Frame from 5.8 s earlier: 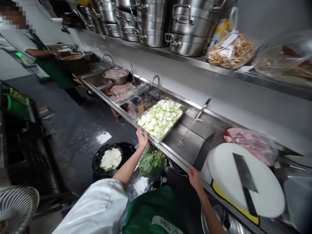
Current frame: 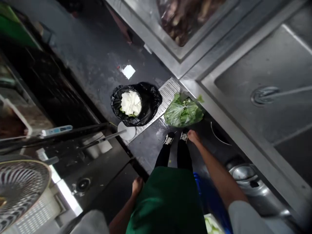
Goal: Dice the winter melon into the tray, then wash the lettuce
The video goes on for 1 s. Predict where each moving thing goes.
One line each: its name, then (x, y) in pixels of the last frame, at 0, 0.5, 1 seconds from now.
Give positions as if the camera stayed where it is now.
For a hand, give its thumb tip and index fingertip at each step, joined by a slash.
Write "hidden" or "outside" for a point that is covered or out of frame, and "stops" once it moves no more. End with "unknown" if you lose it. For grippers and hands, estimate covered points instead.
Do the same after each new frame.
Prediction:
clear plastic bag of lettuce: (183, 112) (180, 110) (174, 122)
right hand: (189, 133)/(187, 135) (188, 113)/(188, 107) (178, 132)/(180, 133)

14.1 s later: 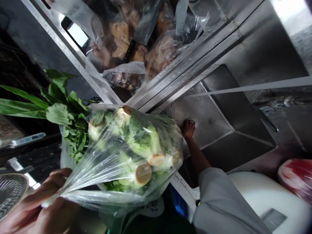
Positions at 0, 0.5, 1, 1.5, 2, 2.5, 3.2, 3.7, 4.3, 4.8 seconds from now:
clear plastic bag of lettuce: hidden hidden (129, 153) (90, 212) (90, 208) (101, 191) (108, 205) (124, 177) (131, 150) (130, 161)
right hand: (184, 127)/(188, 120) (190, 125)/(195, 121) (188, 120)/(187, 121) (173, 150)/(170, 135) (131, 159)/(132, 135) (149, 125)/(152, 125) (181, 100)/(190, 107) (180, 125)/(183, 120) (172, 125)/(179, 109) (165, 177)/(178, 146)

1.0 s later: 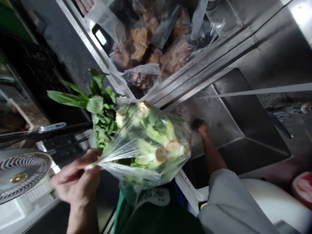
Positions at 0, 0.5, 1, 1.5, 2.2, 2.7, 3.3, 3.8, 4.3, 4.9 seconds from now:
clear plastic bag of lettuce: (141, 143) (113, 182) (110, 182) (118, 171) (125, 182) (137, 162) (143, 142) (141, 151) (147, 144) (148, 150)
left hand: (100, 162)/(94, 169) (98, 197)/(107, 189) outside/(86, 215) outside/(110, 216) outside (39, 187)/(49, 184) (79, 132)/(74, 139) (101, 133)/(109, 125) (85, 133)/(74, 116) (120, 139)/(119, 107)
right hand: (195, 122)/(194, 122) (183, 141)/(180, 129) (144, 147)/(147, 126) (162, 119)/(164, 120) (191, 100)/(200, 106) (189, 122)/(192, 118) (182, 122)/(188, 108) (173, 166)/(186, 140) (190, 130)/(196, 116) (191, 162)/(202, 142)

